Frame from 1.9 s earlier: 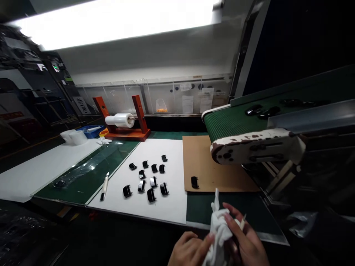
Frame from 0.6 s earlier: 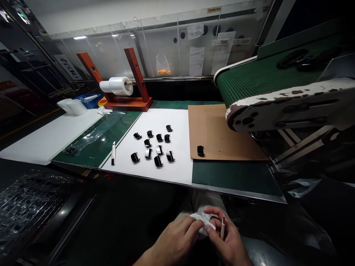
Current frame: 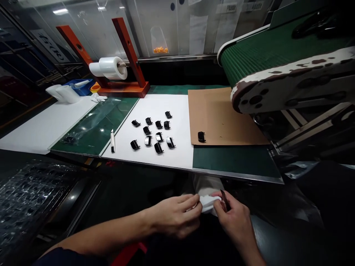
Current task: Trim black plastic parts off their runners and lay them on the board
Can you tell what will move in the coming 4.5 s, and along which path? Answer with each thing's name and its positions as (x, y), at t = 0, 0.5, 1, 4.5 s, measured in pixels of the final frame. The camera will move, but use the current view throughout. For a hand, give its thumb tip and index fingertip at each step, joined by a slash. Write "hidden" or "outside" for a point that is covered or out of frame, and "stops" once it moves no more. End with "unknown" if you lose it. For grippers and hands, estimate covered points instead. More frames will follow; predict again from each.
utility knife: (225, 201) (224, 207) (220, 202) (213, 194)
left hand: (195, 220)/(197, 220) (198, 230)/(190, 232) (198, 216)/(195, 217) (190, 210)/(188, 189)
right hand: (214, 201)/(211, 199) (209, 195)/(206, 195) (206, 193)/(204, 193) (195, 182)/(200, 190)

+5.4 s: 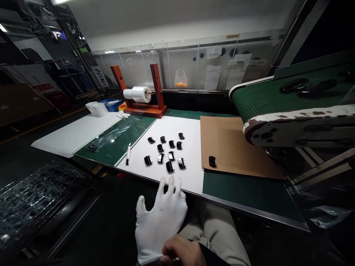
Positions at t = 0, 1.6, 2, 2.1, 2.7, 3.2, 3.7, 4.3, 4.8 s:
utility knife: hidden hidden hidden (262, 215) (250, 201) (262, 199) (256, 194) (259, 193) (285, 197)
glossy black plastic part: (212, 161) (212, 161) (213, 161) (216, 164) (225, 184) (231, 191) (238, 198) (242, 195) (235, 189)
left hand: (145, 192)/(164, 177) (219, 177)/(219, 148) (221, 170)/(222, 150) (225, 178)/(223, 147) (227, 193)/(232, 163) (246, 220)/(228, 163) (256, 225)/(232, 164) (264, 220)/(236, 160) (260, 214)/(236, 160)

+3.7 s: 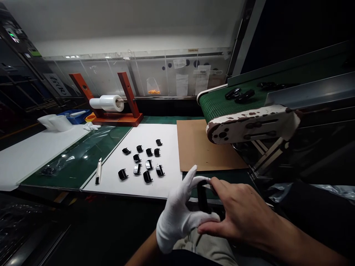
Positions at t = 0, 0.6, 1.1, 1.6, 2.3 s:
utility knife: (217, 191) (218, 189) (234, 189) (233, 188) (232, 192)
glossy black plastic part: (202, 198) (204, 195) (199, 191) (197, 191) (196, 189)
left hand: (217, 221)/(194, 167) (220, 215)/(196, 163) (216, 209)/(198, 163) (213, 206)/(195, 163) (213, 203)/(197, 168)
right hand: (196, 229)/(212, 198) (199, 222)/(214, 194) (195, 220)/(210, 192) (194, 221)/(208, 192) (195, 213)/(208, 196)

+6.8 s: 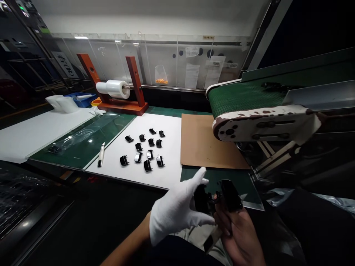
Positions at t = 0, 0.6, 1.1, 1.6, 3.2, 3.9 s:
utility knife: (216, 235) (225, 227) (209, 240) hidden (234, 204) (213, 222)
glossy black plastic part: (201, 200) (197, 198) (198, 208) (199, 205) (207, 201) (195, 223)
glossy black plastic part: (230, 196) (228, 197) (225, 206) hidden (205, 154) (205, 154)
black plastic runner: (214, 200) (211, 198) (210, 205) hidden (222, 202) hidden
left hand: (213, 228)/(205, 167) (205, 224)/(205, 169) (215, 239)/(197, 182) (213, 232)/(200, 184) (213, 220)/(218, 180) (204, 246)/(201, 202)
right hand: (219, 200)/(222, 203) (221, 196)/(213, 195) (214, 197)/(212, 201) unknown

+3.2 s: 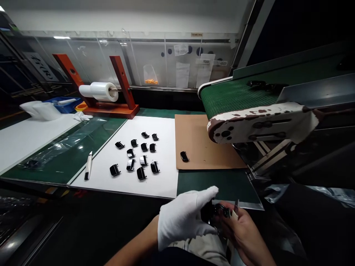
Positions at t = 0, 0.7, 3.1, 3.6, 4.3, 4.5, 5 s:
utility knife: (235, 213) (215, 236) hidden (231, 232) (229, 237) (229, 232) (229, 233)
glossy black plastic part: (207, 212) (190, 247) (204, 177) (223, 246) (225, 250) (223, 246) (220, 240)
left hand: (215, 233)/(217, 188) (207, 265)/(201, 216) (201, 190)/(193, 158) outside/(209, 203) outside/(214, 210) outside/(213, 210) outside/(211, 208)
right hand: (220, 205)/(216, 205) (203, 227)/(202, 232) unknown

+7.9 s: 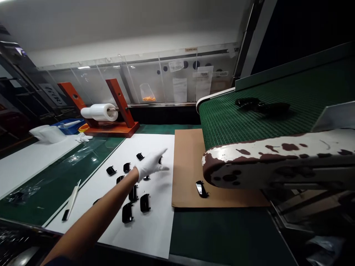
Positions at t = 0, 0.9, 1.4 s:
glossy black plastic part: (201, 189) (211, 213) outside
left hand: (173, 167)/(173, 153) (221, 239)/(209, 185) unknown

